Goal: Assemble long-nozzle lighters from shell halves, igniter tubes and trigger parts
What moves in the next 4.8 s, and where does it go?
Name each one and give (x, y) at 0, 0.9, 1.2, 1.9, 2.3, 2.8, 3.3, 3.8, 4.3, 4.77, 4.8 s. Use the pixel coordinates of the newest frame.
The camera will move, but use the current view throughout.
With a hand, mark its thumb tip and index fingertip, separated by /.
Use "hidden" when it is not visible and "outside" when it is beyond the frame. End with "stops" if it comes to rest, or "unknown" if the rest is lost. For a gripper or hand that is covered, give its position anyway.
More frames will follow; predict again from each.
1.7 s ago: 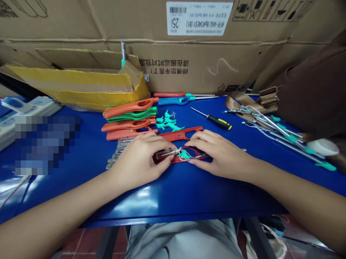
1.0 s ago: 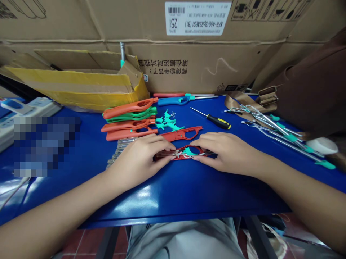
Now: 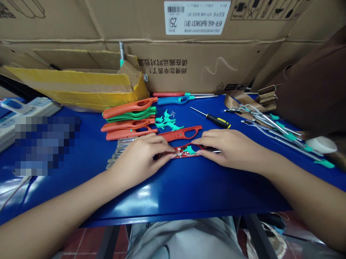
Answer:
red lighter shell cover half: (180, 134) (180, 134) (180, 134) (180, 134) (180, 134) (180, 134) (180, 135) (183, 134) (185, 149) stops
left hand: (175, 156)/(179, 154) (174, 155)/(178, 154) (175, 156)/(179, 153) (173, 156)/(175, 154) (171, 157)/(176, 153) (167, 158)/(171, 154) (168, 145)/(172, 139) (168, 142)/(172, 130) (171, 157)/(173, 149) (167, 158)/(170, 152) (167, 158)/(171, 152)
right hand: (199, 152)/(192, 146) (201, 151)/(192, 145) (200, 151)/(194, 147) (202, 150)/(201, 155) (202, 151)/(202, 154) (202, 152)/(202, 156) (205, 135)/(194, 134) (202, 130)/(201, 130) (197, 155)/(190, 142) (195, 157)/(188, 146) (194, 157)/(188, 146)

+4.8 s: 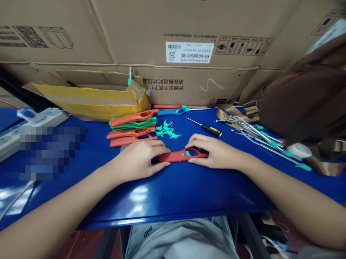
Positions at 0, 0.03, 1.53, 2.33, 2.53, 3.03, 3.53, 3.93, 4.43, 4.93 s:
left hand: (166, 163)/(169, 157) (166, 162)/(169, 157) (169, 156)/(167, 155) (174, 145)/(177, 153) (179, 161)/(183, 153) (180, 168)/(186, 160) (177, 164)/(179, 156) (176, 162)/(170, 161) (175, 160)/(174, 156) (177, 159)/(176, 158)
right hand: (191, 161)/(185, 151) (190, 161)/(185, 151) (194, 155)/(198, 153) (187, 159)/(183, 147) (188, 160)/(184, 153) (186, 164)/(183, 160) (192, 161)/(193, 158) (190, 160)/(200, 161) (193, 157)/(200, 158) (193, 159)/(196, 161)

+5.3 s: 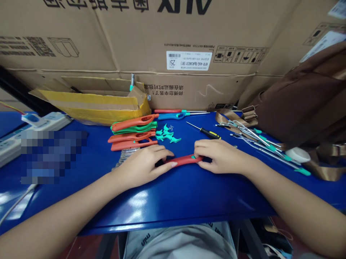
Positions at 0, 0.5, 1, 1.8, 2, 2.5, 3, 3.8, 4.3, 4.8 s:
red lighter body with metal nozzle and teal trigger: (185, 160) (186, 160) (186, 162) (188, 162) (192, 163) (196, 162) stops
red lighter shell cover half: (185, 159) (186, 159) (186, 161) (188, 161) (192, 162) stops
black and yellow screwdriver: (208, 133) (207, 132) (199, 134) (212, 123) (217, 121) (205, 131) (205, 133) (203, 143) (206, 142) (206, 145)
tiny silver screw: hidden hidden hidden (190, 137) (186, 141) (176, 158) (175, 161) (175, 161) (178, 163) (178, 165)
left hand: (175, 164)/(174, 159) (171, 170)/(172, 159) (171, 169)/(173, 158) (170, 170)/(178, 160) (174, 172)/(181, 162) (179, 162)/(179, 160) (176, 163)/(176, 164) (176, 164)/(176, 165) (180, 174)/(183, 159) (182, 176)/(185, 162)
right hand: (199, 161)/(201, 162) (207, 136)/(207, 130) (206, 140)/(207, 138) (214, 120)/(216, 122) (221, 113)/(223, 118) (211, 121)/(210, 128) (211, 123)/(209, 130) (205, 140)/(208, 137) (208, 139)/(208, 135) (207, 145)/(207, 139)

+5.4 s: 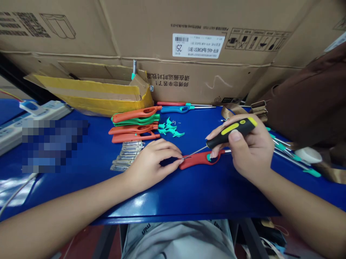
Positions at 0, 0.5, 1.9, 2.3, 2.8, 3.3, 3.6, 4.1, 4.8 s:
black and yellow screwdriver: (224, 135) (221, 136) (213, 141) (214, 141) (215, 143) (215, 149) (214, 147) (216, 148) (213, 150)
tiny silver screw: (183, 158) (183, 158) (183, 162) (183, 163) (183, 163) (184, 166) hidden hidden hidden
left hand: (182, 161)/(184, 162) (183, 163)/(186, 162) (184, 171)/(188, 157) (184, 172)/(188, 158) (184, 173)/(188, 158) (187, 175)/(189, 159) stops
right hand: (230, 131)/(226, 126) (223, 132)/(222, 129) (215, 140)/(215, 134) (214, 141)/(215, 125) (212, 147)/(214, 126) (208, 157)/(214, 126) (214, 154)/(213, 124) (211, 154)/(215, 125) (219, 158)/(219, 121)

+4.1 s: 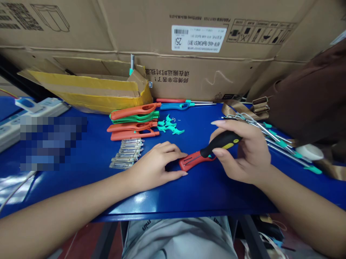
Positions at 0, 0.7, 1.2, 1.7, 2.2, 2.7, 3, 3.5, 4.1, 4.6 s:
red lighter body with metal nozzle and teal trigger: (197, 159) (197, 160) (196, 159) (196, 159) (196, 159) (193, 162) (195, 160) (201, 164) stops
red lighter shell cover half: (197, 158) (197, 158) (196, 158) (196, 158) (196, 158) (193, 161) (195, 159) (201, 162) stops
black and yellow screwdriver: (216, 145) (213, 147) (214, 149) (213, 145) (214, 148) (201, 148) (189, 141) (201, 138) (195, 141) (212, 142)
left hand: (187, 174)/(191, 158) (187, 174)/(190, 159) (187, 174)/(190, 159) (187, 174)/(191, 159) (186, 173)/(191, 158) (186, 168)/(187, 162) (193, 167)/(193, 157) (191, 172)/(194, 164) (195, 171)/(193, 166) (199, 169)/(197, 162)
right hand: (211, 151)/(216, 121) (219, 155)/(220, 116) (218, 157)/(214, 126) (225, 151)/(216, 117) (221, 154)/(213, 124) (208, 150)/(195, 133) (193, 145)/(176, 122) (197, 144)/(192, 114) (197, 146)/(188, 122) (200, 147)/(197, 129)

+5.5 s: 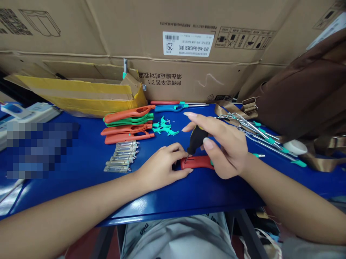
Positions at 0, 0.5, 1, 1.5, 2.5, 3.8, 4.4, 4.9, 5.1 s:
red lighter shell cover half: (200, 161) (198, 161) (197, 161) (197, 161) (197, 161) (199, 161) (194, 163) (193, 163) (197, 159)
black and yellow screwdriver: (196, 140) (198, 141) (197, 148) (196, 142) (194, 143) (194, 144) (197, 147) (200, 149) (193, 145)
right hand: (202, 146)/(186, 122) (196, 145)/(187, 125) (196, 158)/(183, 138) (199, 148)/(183, 121) (200, 148)/(183, 126) (196, 150)/(181, 130) (190, 154)/(185, 138) (189, 155)/(183, 140) (198, 148)/(181, 134)

